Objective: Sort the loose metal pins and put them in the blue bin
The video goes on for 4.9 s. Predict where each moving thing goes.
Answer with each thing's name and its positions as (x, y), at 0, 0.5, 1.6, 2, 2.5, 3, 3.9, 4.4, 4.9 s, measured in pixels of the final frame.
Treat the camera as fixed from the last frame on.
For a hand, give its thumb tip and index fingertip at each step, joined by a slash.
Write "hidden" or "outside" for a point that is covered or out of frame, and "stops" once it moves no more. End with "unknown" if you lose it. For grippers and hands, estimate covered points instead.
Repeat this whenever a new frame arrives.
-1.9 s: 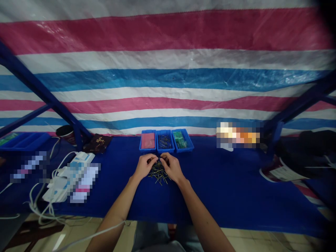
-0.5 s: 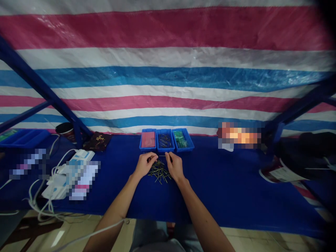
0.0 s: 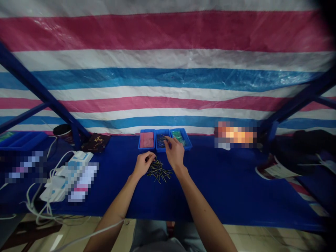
thin metal pin: hidden hidden hidden hidden (170, 171) (170, 169) (173, 165) (156, 156) (157, 157)
right hand: (166, 140)/(164, 138) (174, 167)/(171, 163) (174, 169)/(172, 170) (173, 169)/(171, 170) (173, 170)/(171, 169) (172, 169)/(171, 169) (174, 167)/(174, 168) (158, 155)/(155, 157) (158, 156)/(153, 157)

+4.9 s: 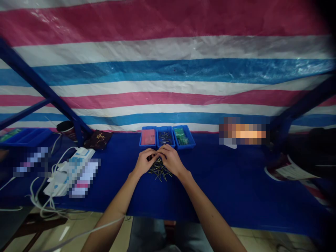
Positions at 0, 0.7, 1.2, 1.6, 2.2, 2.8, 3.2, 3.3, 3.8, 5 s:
right hand: (159, 153)/(154, 154) (161, 155)/(158, 154) (162, 155)/(161, 157) (162, 156)/(160, 156) (162, 155)/(160, 158) (161, 156)/(159, 155) (163, 155)/(160, 158) stops

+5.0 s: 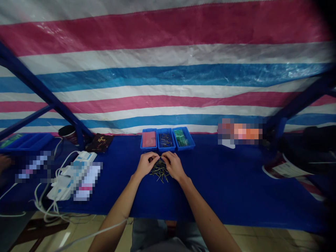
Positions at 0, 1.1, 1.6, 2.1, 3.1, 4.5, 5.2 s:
thin metal pin: (160, 157) (160, 157) (159, 157) (157, 162) (152, 166) (155, 163) (155, 163)
left hand: (160, 157)/(160, 159) (159, 157)/(159, 157) (160, 159)/(160, 153) (157, 158)/(161, 154) (152, 151)/(154, 149) (156, 153)/(158, 151) (157, 154)/(159, 153)
right hand: (164, 157)/(162, 159) (164, 157)/(161, 159) (161, 159)/(158, 159) (158, 164)/(157, 168) (156, 167)/(155, 168) (158, 169)/(155, 172) (158, 168)/(156, 173)

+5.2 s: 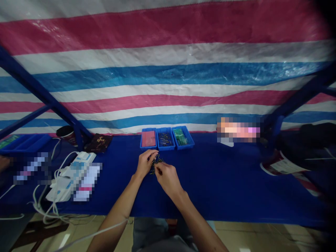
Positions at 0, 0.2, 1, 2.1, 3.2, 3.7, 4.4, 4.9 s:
right hand: (158, 167)/(156, 172) (158, 167)/(155, 172) (158, 167)/(156, 172) (158, 166)/(154, 168) (153, 166)/(151, 169) (150, 165)/(153, 168) (147, 166)/(146, 163) (148, 165)/(147, 164)

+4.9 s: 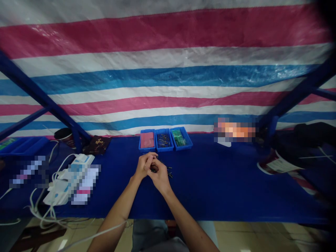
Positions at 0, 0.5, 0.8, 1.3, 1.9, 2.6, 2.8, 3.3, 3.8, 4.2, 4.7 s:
left hand: (152, 155)/(158, 156) (153, 155)/(158, 158) (153, 155)/(158, 158) (154, 155)/(159, 158) (154, 155)/(159, 159) (155, 156)/(159, 158) (155, 156)/(158, 158) (154, 156)/(158, 160) (154, 156)/(159, 160) (152, 158)/(159, 160) (146, 163)/(158, 161)

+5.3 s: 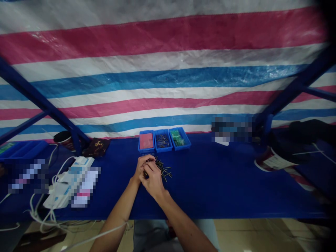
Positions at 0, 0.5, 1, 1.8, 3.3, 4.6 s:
left hand: (145, 164)/(155, 162) (149, 154)/(156, 159) (149, 153)/(155, 156) (157, 157)/(158, 160) stops
right hand: (143, 171)/(140, 171) (147, 167)/(146, 165) (157, 155)/(156, 155) (161, 158)/(156, 157) (162, 157)/(159, 160) (163, 157)/(160, 159)

